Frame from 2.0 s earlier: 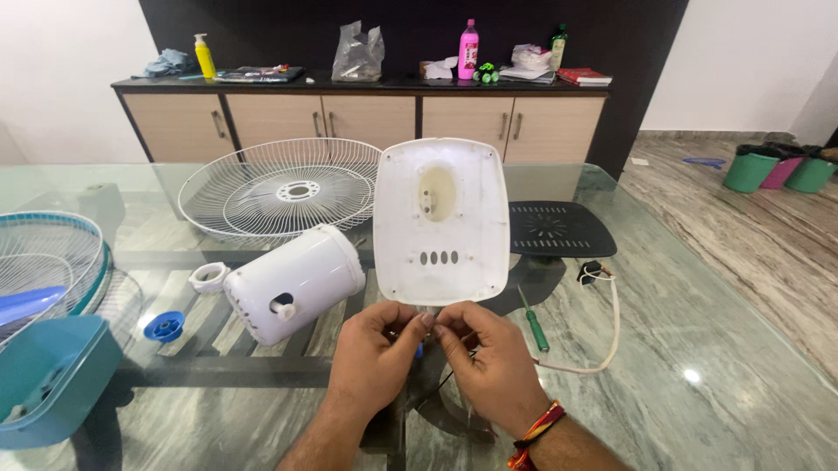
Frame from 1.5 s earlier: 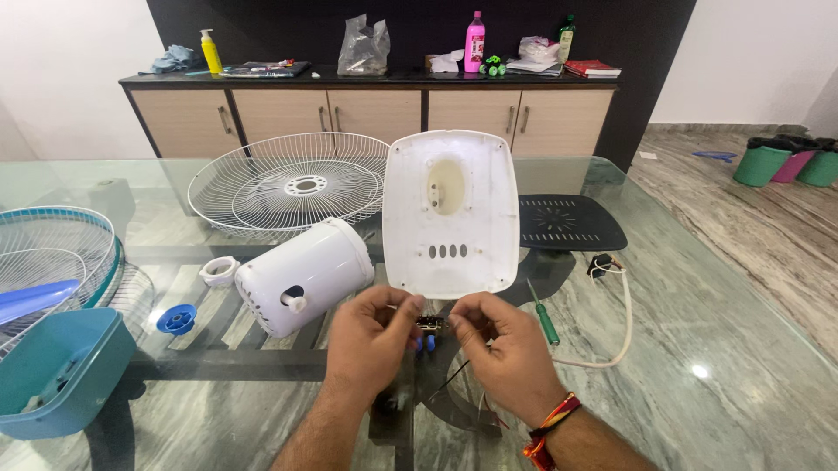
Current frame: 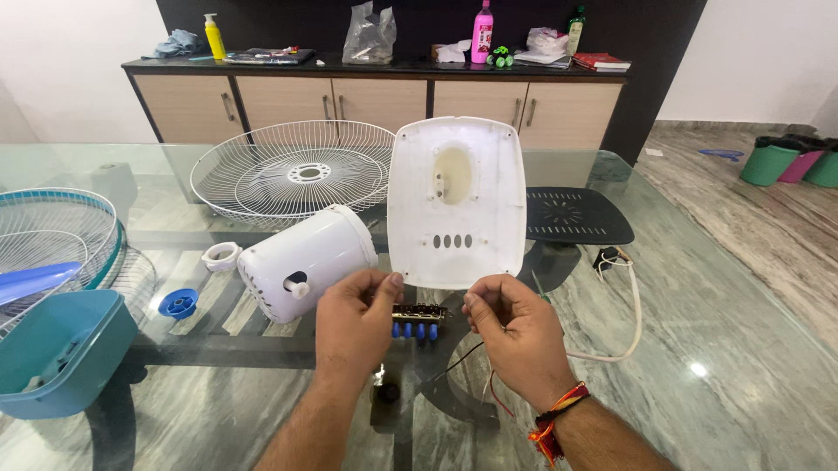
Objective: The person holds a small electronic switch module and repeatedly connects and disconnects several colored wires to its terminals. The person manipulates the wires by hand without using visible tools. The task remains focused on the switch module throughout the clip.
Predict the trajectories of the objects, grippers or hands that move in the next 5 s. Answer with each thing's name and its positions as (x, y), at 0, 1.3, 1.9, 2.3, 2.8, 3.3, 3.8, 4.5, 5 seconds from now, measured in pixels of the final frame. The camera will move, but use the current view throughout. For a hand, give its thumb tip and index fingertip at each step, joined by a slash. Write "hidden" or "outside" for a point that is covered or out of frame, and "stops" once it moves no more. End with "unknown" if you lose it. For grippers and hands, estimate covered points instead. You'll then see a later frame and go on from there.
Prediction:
bunch of thin colored wires: (477, 356) (469, 342) (476, 344) (475, 339) (476, 338) (474, 342) (474, 341) (483, 339) (482, 338)
left hand: (398, 276)/(399, 286) (416, 310)/(411, 292) (438, 315)/(436, 315) (418, 295)/(420, 299) (422, 297)/(429, 308) (434, 318)/(435, 311) (433, 304)/(438, 309) (459, 335)/(446, 338) (457, 365)/(462, 347)
right hand: (472, 301)/(468, 300) (459, 313)/(458, 315) (453, 320)/(454, 319) (459, 314)/(460, 318) (462, 315)/(461, 318) (454, 317)/(456, 320) (454, 315)/(458, 318) (481, 297)/(477, 290) (480, 292)/(464, 274)

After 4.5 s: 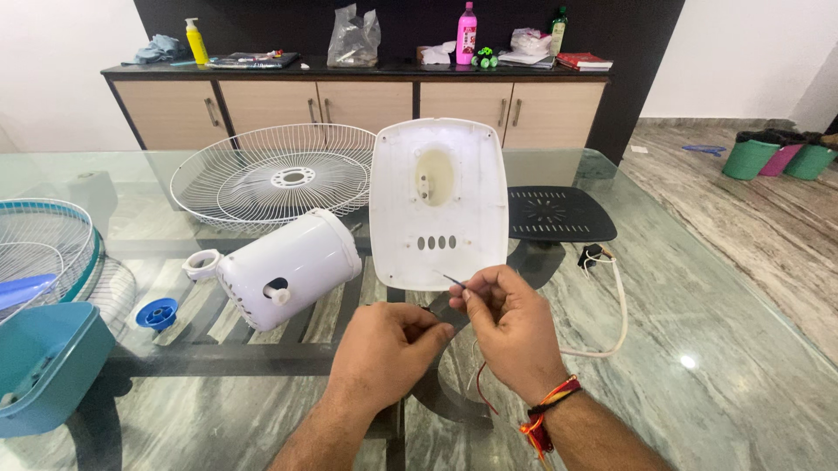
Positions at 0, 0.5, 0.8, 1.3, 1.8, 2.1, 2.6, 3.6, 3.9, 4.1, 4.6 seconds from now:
switch module with blue buttons: (404, 317) (404, 317) (404, 317) (404, 317) (400, 314) (413, 305) (425, 281) (380, 261) (378, 260) (372, 260) (387, 274)
bunch of thin colored wires: (471, 338) (471, 337) (465, 329) (472, 323) (471, 322) (467, 323) (479, 304) (465, 315) (454, 311) (450, 308) (446, 318)
left hand: (447, 334)/(435, 337) (445, 364)/(450, 346) (430, 353)/(430, 339) (388, 304)/(392, 277) (410, 339)/(379, 315) (423, 326)/(405, 302) (445, 310)/(427, 274) (396, 279)/(386, 275) (396, 284)/(390, 279) (383, 277)/(396, 269) (403, 289)/(418, 280)
right hand: (468, 296)/(465, 289) (467, 291)/(451, 274) (485, 308)/(462, 288) (493, 333)/(478, 333) (502, 300)/(498, 292) (464, 299)/(465, 269) (447, 317)/(444, 319) (474, 342)/(462, 340) (444, 307)/(434, 311) (449, 303)/(443, 301) (447, 312)/(439, 308)

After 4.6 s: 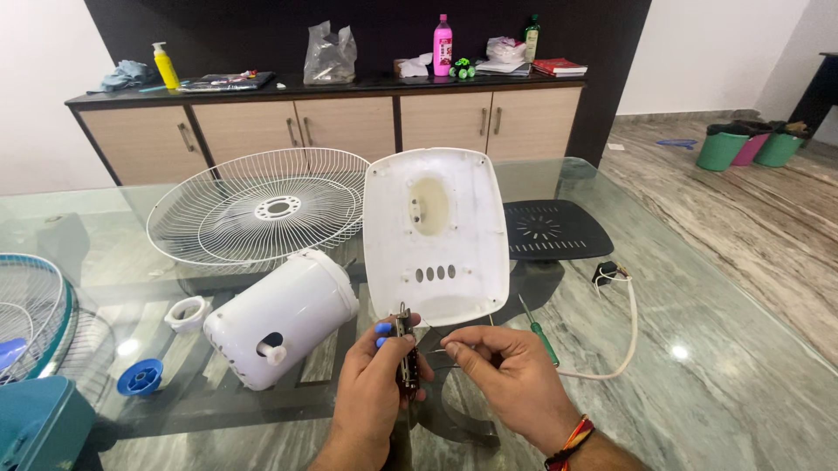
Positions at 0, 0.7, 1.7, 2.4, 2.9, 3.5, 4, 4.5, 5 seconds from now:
switch module with blue buttons: (402, 351) (398, 356) (410, 360) (411, 357) (412, 358) (416, 360) (416, 358) (417, 347) (420, 351)
left hand: (407, 334)/(420, 319) (391, 324)/(405, 323) (401, 334)/(424, 325) (402, 335)/(425, 326) (406, 336)/(428, 326) (410, 337)/(431, 325) (409, 367)/(420, 319) (416, 358)/(425, 307) (417, 364)/(429, 309)
right hand: (453, 351)/(444, 347) (465, 353)/(447, 345) (438, 376)/(443, 326) (437, 375)/(444, 325) (438, 375)/(445, 324) (437, 376)/(433, 353) (442, 368)/(441, 344) (449, 356)/(438, 345) (444, 366)/(437, 361)

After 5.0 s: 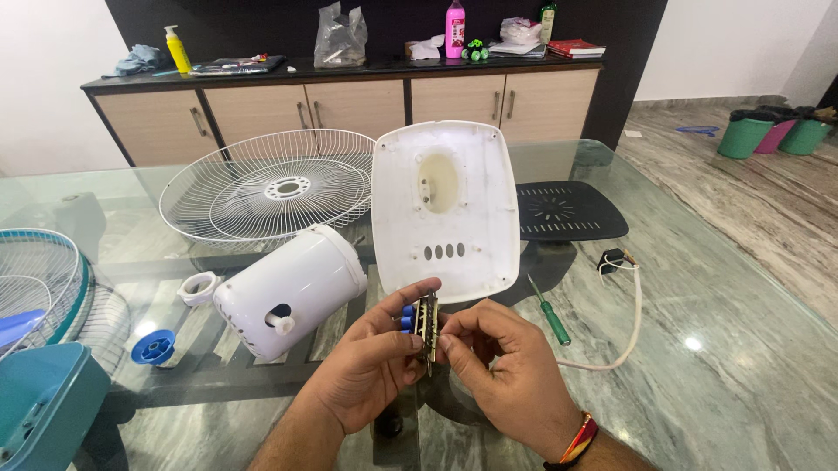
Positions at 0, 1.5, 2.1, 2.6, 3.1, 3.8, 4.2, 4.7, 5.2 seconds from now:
left hand: (418, 341)/(435, 288) (418, 347)/(438, 290) (420, 349)/(440, 291) (430, 349)/(437, 288) (429, 343)/(431, 283) (436, 331)/(439, 284) (438, 340)/(439, 291) (439, 351)/(441, 292) (433, 339)/(436, 296)

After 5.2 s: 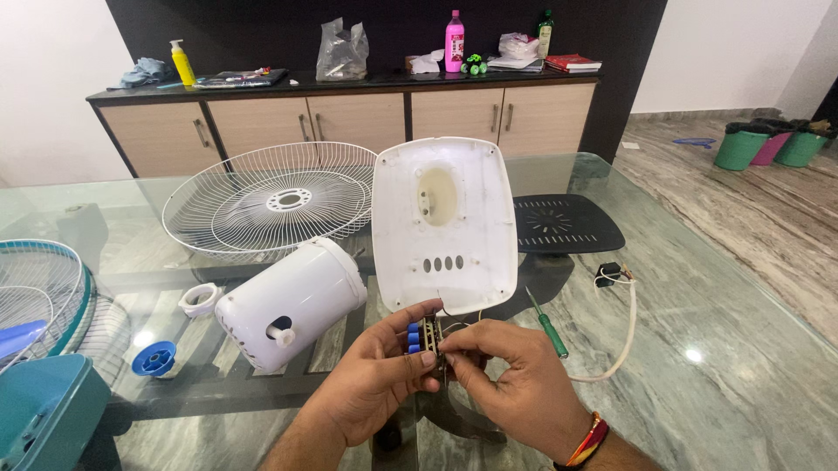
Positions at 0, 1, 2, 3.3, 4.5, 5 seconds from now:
switch module with blue buttons: (427, 343) (420, 330) (418, 331) (390, 342) (396, 337) (397, 337)
bunch of thin colored wires: (460, 340) (451, 338) (452, 345) (442, 352) (443, 361) (445, 361)
left hand: (433, 352)/(436, 309) (432, 354)/(421, 289) (429, 337)/(422, 301) (389, 359)/(397, 281) (400, 353)/(401, 293) (401, 354)/(400, 296)
right hand: (453, 362)/(444, 352) (456, 358)/(450, 337) (453, 360)/(444, 348) (465, 337)/(460, 324) (435, 372)/(434, 360) (434, 369)/(433, 359)

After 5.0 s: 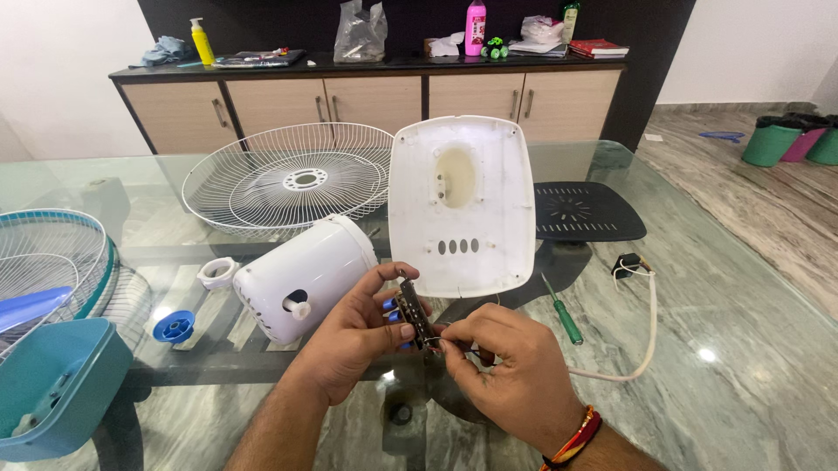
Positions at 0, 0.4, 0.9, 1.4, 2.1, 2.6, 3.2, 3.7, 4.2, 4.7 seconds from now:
left hand: (413, 333)/(415, 275) (413, 331)/(415, 274) (413, 331)/(415, 272) (412, 330)/(414, 270) (416, 332)/(419, 274) (423, 343)/(425, 279) (429, 340)/(430, 289) (434, 338)/(431, 290) (435, 348)/(439, 294) (428, 332)/(426, 287)

